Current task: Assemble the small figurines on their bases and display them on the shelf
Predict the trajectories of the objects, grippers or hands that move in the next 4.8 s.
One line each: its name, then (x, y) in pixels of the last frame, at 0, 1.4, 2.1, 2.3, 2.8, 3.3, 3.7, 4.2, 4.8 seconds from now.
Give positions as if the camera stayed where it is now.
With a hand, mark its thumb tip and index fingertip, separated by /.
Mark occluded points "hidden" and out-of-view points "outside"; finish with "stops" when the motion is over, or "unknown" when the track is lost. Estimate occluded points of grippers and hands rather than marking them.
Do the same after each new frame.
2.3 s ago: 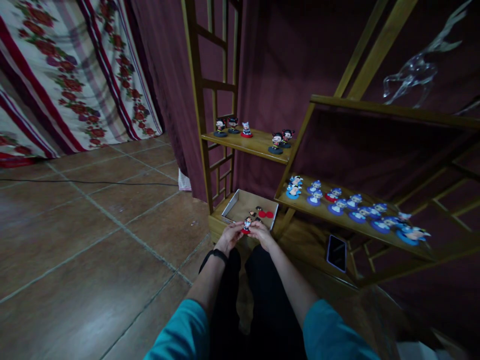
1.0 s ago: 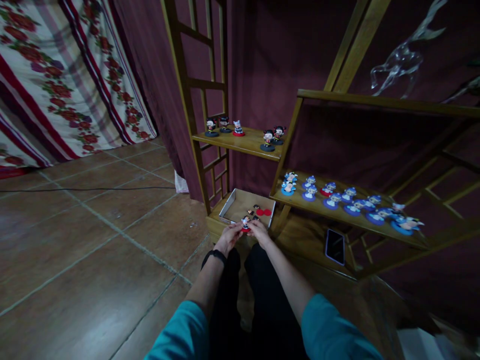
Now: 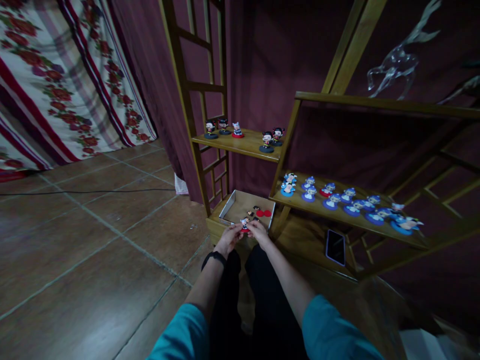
left hand: (243, 226)/(244, 225) (244, 227)/(243, 226) (240, 230)/(241, 227) (241, 232)/(242, 227) stops

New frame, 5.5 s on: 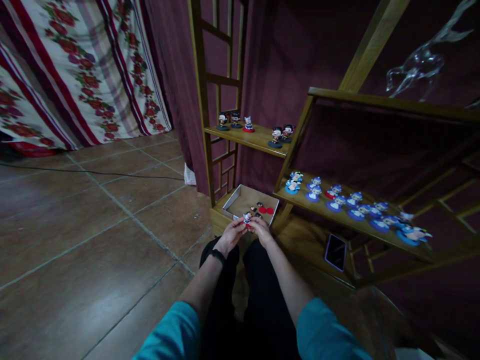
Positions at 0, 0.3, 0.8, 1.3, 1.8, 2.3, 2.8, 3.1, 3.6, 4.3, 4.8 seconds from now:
left hand: (247, 226)/(246, 219) (246, 225)/(246, 218) (247, 226)/(246, 218) (243, 224)/(244, 218) (246, 225)/(244, 217) (245, 224)/(245, 217) (244, 223)/(243, 215) (245, 223)/(243, 216) (243, 222)/(242, 217) (246, 226)/(243, 217) (241, 218)/(246, 221)

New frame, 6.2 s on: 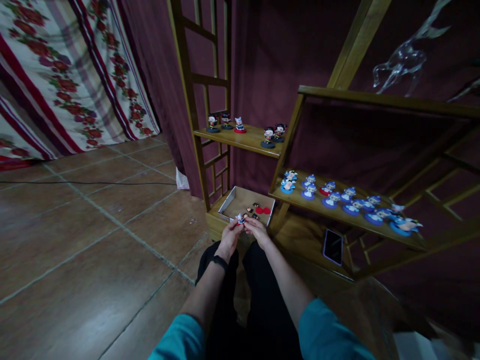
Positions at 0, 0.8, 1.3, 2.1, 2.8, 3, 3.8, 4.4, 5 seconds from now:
left hand: (244, 226)/(241, 219) (243, 226)/(237, 218) (242, 225)/(238, 220) (239, 222)/(239, 220) (239, 222)/(243, 222) (242, 223)/(243, 223) (239, 223)/(243, 222) stops

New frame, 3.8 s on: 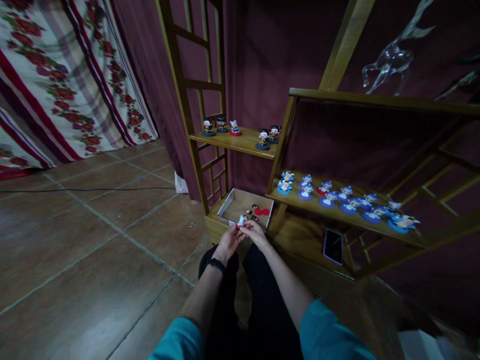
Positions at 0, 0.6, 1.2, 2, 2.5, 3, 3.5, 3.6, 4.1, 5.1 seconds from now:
left hand: (237, 225)/(242, 224) (234, 225)/(240, 225) (234, 224)/(240, 224) (243, 228)/(237, 222) stops
right hand: (241, 229)/(242, 225) (242, 228)/(242, 224) (243, 228)/(242, 222) (243, 228)/(240, 224) (242, 228)/(240, 225) (241, 228)/(239, 226) (241, 228)/(239, 228) (241, 229)/(240, 228) (242, 229)/(240, 228) (252, 230)/(247, 229)

